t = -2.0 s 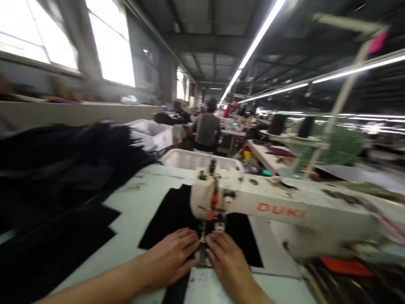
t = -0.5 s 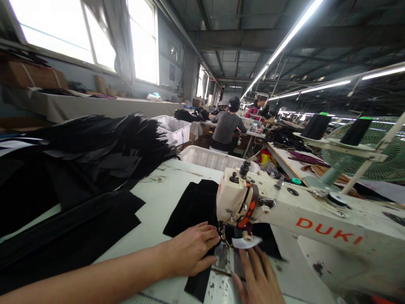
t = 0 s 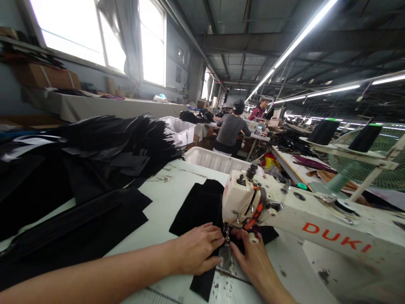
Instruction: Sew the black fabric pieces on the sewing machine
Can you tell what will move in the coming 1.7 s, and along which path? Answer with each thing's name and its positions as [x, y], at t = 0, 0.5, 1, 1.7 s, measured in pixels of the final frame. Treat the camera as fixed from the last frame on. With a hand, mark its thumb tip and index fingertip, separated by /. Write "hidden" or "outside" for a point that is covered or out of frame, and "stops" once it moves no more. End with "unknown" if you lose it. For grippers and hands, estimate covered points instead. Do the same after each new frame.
right hand: [235, 242]/[233, 232] [237, 241]/[229, 232] [235, 230]/[233, 229] [240, 254]/[224, 239]

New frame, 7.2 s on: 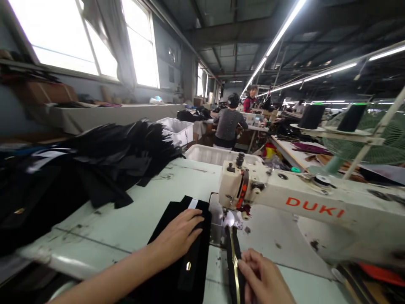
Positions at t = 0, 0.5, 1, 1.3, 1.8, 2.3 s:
black fabric panel with white label: [180, 258] [181, 251] [193, 242] [195, 238] [196, 238] [202, 229]
black zipper with gold teeth: [235, 266] [230, 252] [227, 251] [226, 251] [227, 247] [227, 240]
left hand: [199, 230]/[206, 222] [209, 216]/[207, 212] [214, 258]/[225, 231] [218, 256]/[230, 228] [219, 257]/[229, 229] [217, 247]/[230, 223]
right hand: [234, 253]/[237, 271] [236, 244]/[225, 235] [233, 250]/[225, 243] [233, 252]/[225, 245] [237, 242]/[228, 231] [231, 233]/[226, 222]

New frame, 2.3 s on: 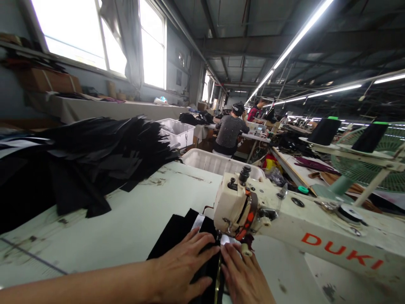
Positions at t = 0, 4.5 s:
black fabric panel with white label: [189, 258] [181, 264]
left hand: [206, 289]/[224, 253] outside
right hand: [225, 267]/[220, 250] [237, 261]/[226, 257]

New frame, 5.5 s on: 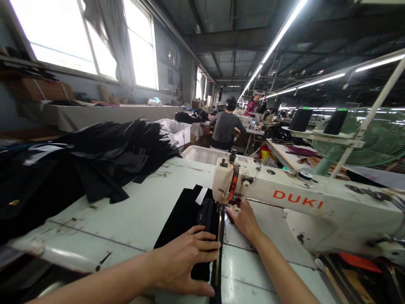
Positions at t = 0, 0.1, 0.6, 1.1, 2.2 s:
black fabric panel with white label: [189, 236] [188, 233] [191, 215] [195, 205] [198, 196]
black zipper with gold teeth: [219, 249] [219, 244] [219, 227] [218, 219] [219, 211]
left hand: [215, 299]/[228, 258] [212, 298]/[226, 259] [206, 256]/[223, 244] [213, 248]/[224, 225] [214, 240]/[223, 217]

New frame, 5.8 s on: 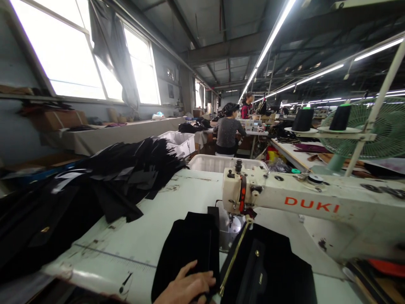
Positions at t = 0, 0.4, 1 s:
left hand: [205, 302]/[210, 299] [214, 277]/[218, 285] [208, 265]/[218, 257]

